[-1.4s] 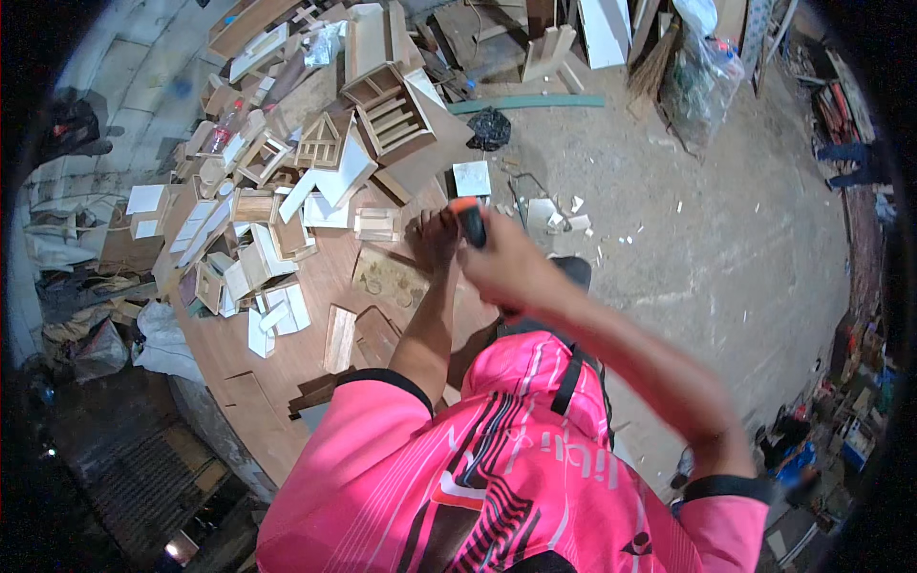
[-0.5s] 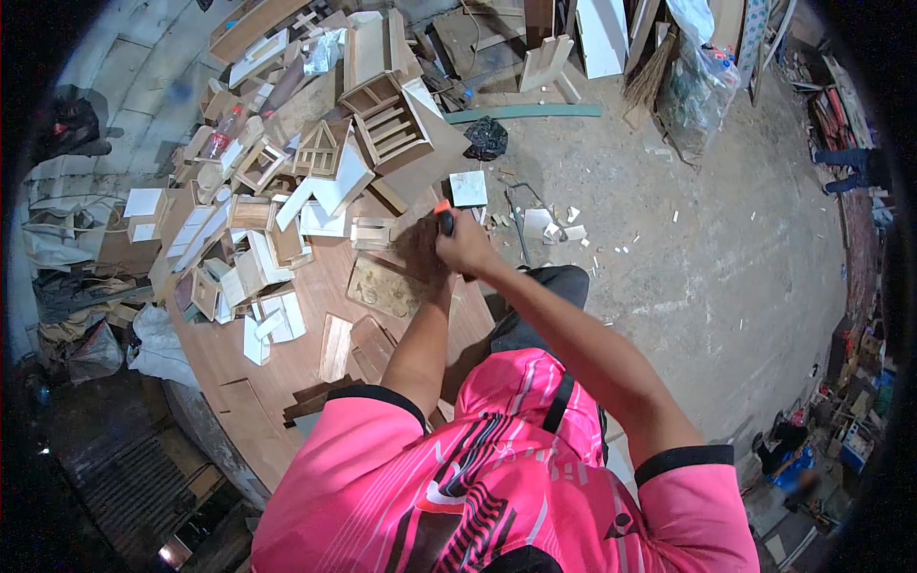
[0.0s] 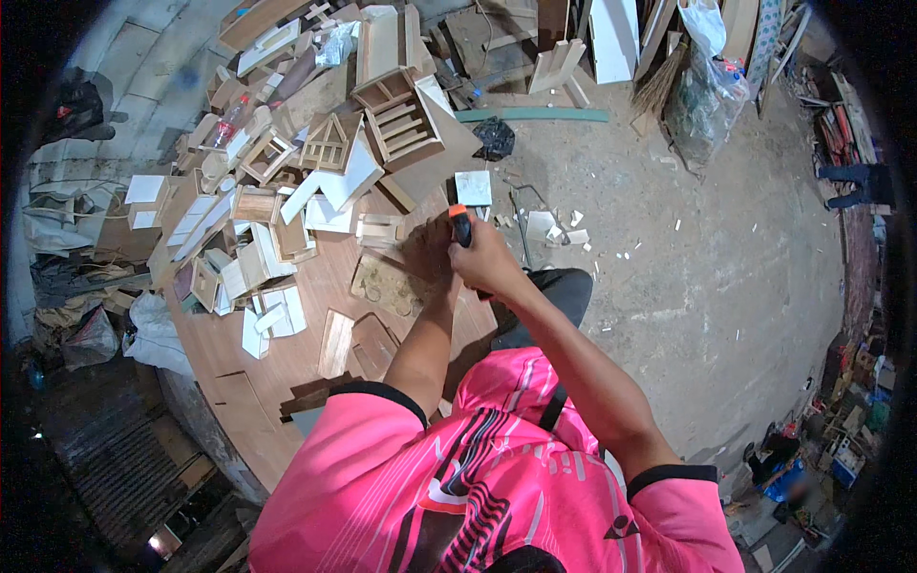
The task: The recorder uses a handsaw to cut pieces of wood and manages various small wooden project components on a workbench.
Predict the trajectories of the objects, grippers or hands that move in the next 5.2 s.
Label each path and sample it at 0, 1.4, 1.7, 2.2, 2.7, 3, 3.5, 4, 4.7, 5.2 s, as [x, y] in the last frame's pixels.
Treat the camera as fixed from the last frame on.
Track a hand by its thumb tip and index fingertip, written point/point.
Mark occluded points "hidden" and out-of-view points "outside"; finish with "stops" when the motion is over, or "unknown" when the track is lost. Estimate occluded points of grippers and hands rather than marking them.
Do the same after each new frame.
handsaw with orange and black handle: [460, 223] [538, 255] [513, 262] [475, 261] [469, 266] [467, 256] [477, 294] [479, 292] [456, 237] [455, 232]
small wooden panel with one white face: [456, 261] [465, 240] [462, 246] [462, 242] [465, 236] [466, 236] [465, 242] [464, 242] [462, 226] [463, 227]
left hand: [461, 227]/[457, 224] [457, 234]/[448, 225] [444, 242]/[439, 241] [452, 226]/[443, 220] [452, 224]/[447, 228] [452, 225]/[448, 228] [449, 225]/[444, 225] [450, 220]/[443, 227] [446, 226]/[445, 231] [447, 226]/[445, 222]
right hand: [456, 247]/[461, 239] [580, 273]/[588, 268] [528, 286]/[533, 281] [477, 314]/[484, 307] [474, 340]/[484, 314] [472, 330]/[482, 311] [483, 390]/[487, 358] [488, 390]/[490, 356] [462, 286]/[463, 266] [460, 279]/[460, 263]

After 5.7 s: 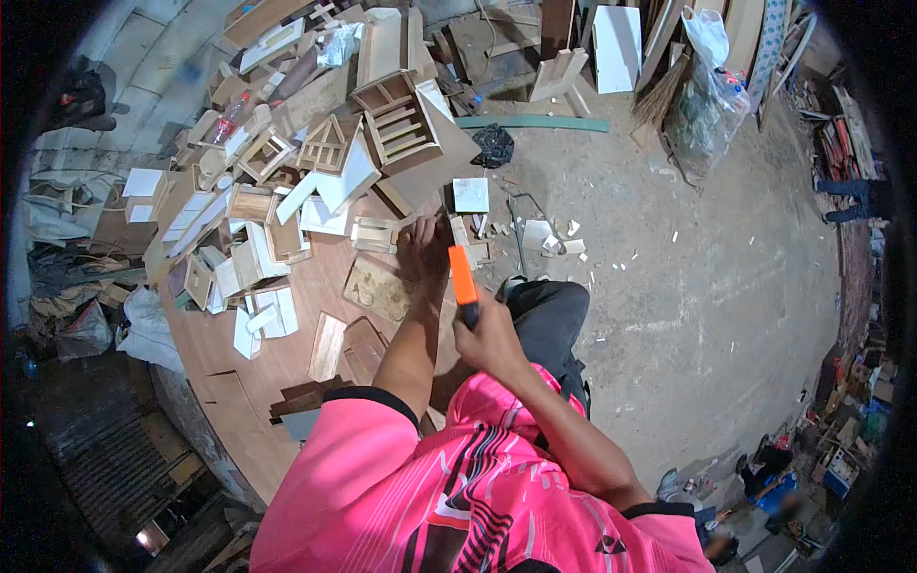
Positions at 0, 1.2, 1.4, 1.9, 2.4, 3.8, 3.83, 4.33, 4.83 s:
handsaw with orange and black handle: [458, 261] [483, 271] [472, 210] [441, 208] [444, 219] [460, 276] [458, 279] [461, 259] [443, 206]
small wooden panel with one white face: [457, 232] [461, 244] [458, 263] hidden hidden [458, 241] [461, 242] [457, 230] [457, 229]
right hand: [461, 320]/[463, 298] [476, 328]/[491, 305] [459, 245]/[460, 226] [435, 225]/[438, 217] [440, 244]/[445, 235] [461, 358]/[465, 317] [461, 367]/[468, 326] [464, 308]/[471, 287] [436, 232]/[444, 230]

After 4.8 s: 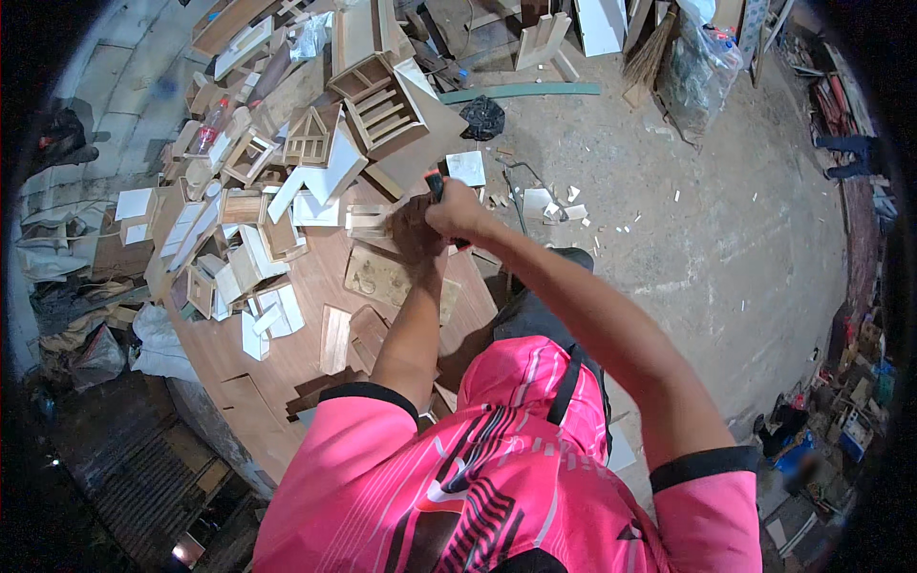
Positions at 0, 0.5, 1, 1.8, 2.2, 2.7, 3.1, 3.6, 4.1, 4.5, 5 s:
handsaw with orange and black handle: [434, 185] [439, 207] [440, 212] [481, 300] [474, 287] [454, 245] [458, 227] [448, 215] [450, 186] [445, 188] [448, 177]
small wooden panel with one white face: [452, 206] [452, 205] [453, 205] [456, 225] [457, 219] [453, 213] [455, 205] [454, 200] hidden hidden hidden
left hand: [442, 217]/[435, 204] [436, 208]/[433, 202] [437, 209]/[426, 199] [444, 206]/[432, 207] [442, 195]/[435, 194] [442, 199]/[439, 185] [442, 203]/[439, 190] [446, 205]/[441, 199] [445, 209]/[439, 207] [440, 206]/[435, 200] [444, 213]/[433, 203]
right hand: [429, 213]/[438, 209] [441, 238]/[442, 219] [448, 252]/[444, 232] [500, 403]/[500, 341] [480, 391]/[489, 341] [457, 304]/[457, 272] [463, 275]/[465, 261] [449, 251]/[452, 237] [450, 214]/[450, 212] [445, 215]/[442, 204] [447, 203]/[446, 191]

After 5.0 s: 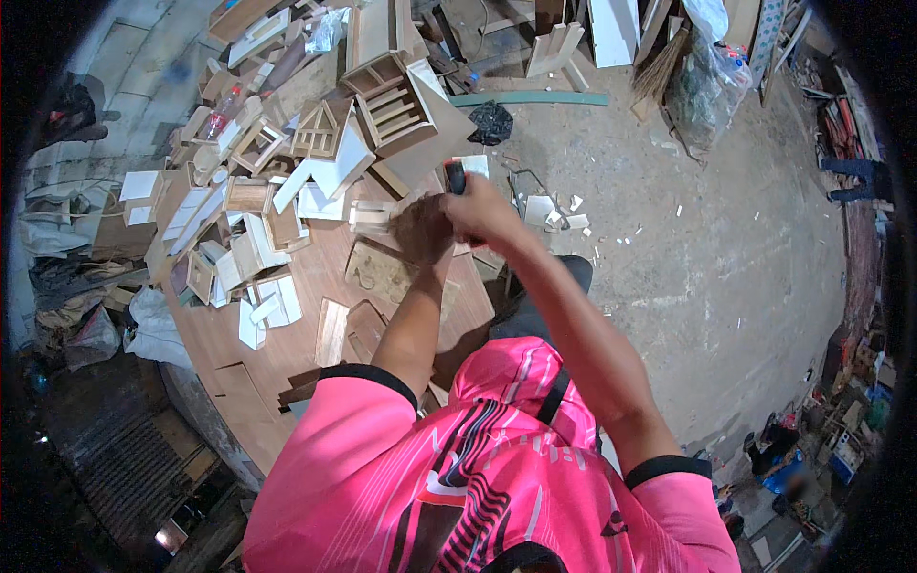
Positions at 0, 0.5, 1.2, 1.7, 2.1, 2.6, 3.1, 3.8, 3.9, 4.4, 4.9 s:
handsaw with orange and black handle: [454, 178] [478, 247] [458, 242] [453, 229] [468, 267] [468, 245] [453, 195] [451, 225] [458, 241] [464, 224] [448, 191]
right hand: [451, 204]/[452, 191] [473, 293]/[481, 282] [460, 299]/[468, 280] [458, 272]/[457, 254] [476, 340]/[474, 302] [466, 291]/[474, 272] [448, 219]/[448, 215] [452, 271]/[457, 252] [462, 290]/[468, 267] [464, 257]/[464, 240] [445, 212]/[449, 214]

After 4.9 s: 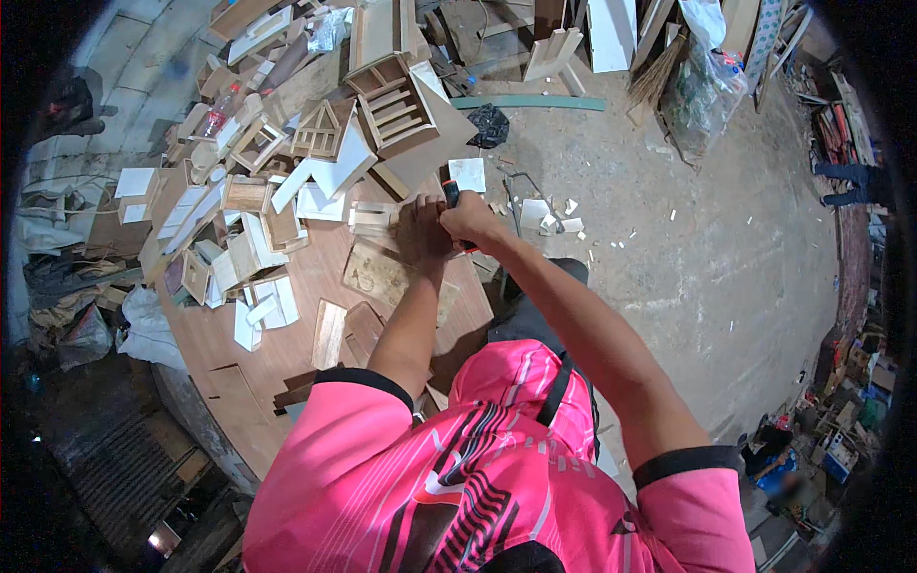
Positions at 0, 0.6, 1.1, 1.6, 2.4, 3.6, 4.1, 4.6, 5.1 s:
handsaw with orange and black handle: [450, 193] [454, 204] [492, 224] [508, 219] [582, 257] [567, 336] [531, 343] [531, 344] [566, 403]
small wooden panel with one white face: hidden hidden [465, 212] [488, 241] [531, 260] [483, 344] [500, 342] [491, 369] [523, 411]
left hand: [453, 220]/[442, 204] [455, 216]/[446, 206] [477, 224]/[458, 222] [489, 247]/[481, 235] [546, 269]/[529, 263] [490, 357]/[482, 346] [493, 354]/[487, 336] [479, 384]/[485, 364] [523, 419]/[508, 408]
right hand: [447, 214]/[450, 216] [450, 220]/[447, 219] [485, 220]/[483, 221] [508, 214]/[508, 214] [585, 252]/[579, 251] [571, 338]/[575, 336] [537, 361]/[534, 350] [537, 365]/[535, 351] [568, 397]/[574, 401]

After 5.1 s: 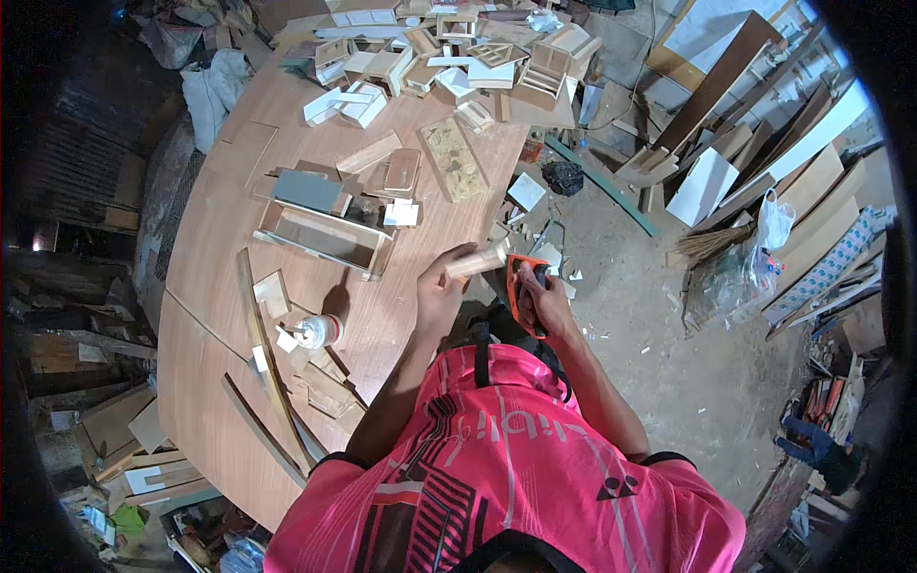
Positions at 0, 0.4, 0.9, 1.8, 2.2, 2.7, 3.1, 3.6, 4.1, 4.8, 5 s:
handsaw with orange and black handle: [516, 279] [533, 256] [542, 247] [557, 239] [570, 243] [540, 230] [537, 231] [508, 213] [469, 217] [470, 215] [462, 201]
small wooden panel with one white face: [477, 262] [499, 270] [510, 275] [494, 252] [462, 279] [476, 308] [483, 296] [449, 285] [400, 290] [414, 270] [418, 256]
left hand: [471, 270]/[470, 250] [475, 292]/[498, 276] [482, 267]/[488, 264] [470, 262]/[471, 258] [462, 263]/[485, 256] [480, 295]/[516, 299] [440, 257]/[469, 269] [437, 279]/[440, 271] [381, 298]/[389, 292] [401, 277]/[407, 270] [407, 263]/[416, 256]
right hand: [524, 267]/[521, 288] [528, 274]/[528, 287] [538, 275]/[543, 282] [558, 262]/[558, 262] [528, 296]/[536, 289] [525, 305]/[524, 279] [521, 291]/[522, 286] [492, 282]/[505, 267] [438, 298]/[440, 276] [443, 284]/[439, 268] [436, 246]/[429, 230]

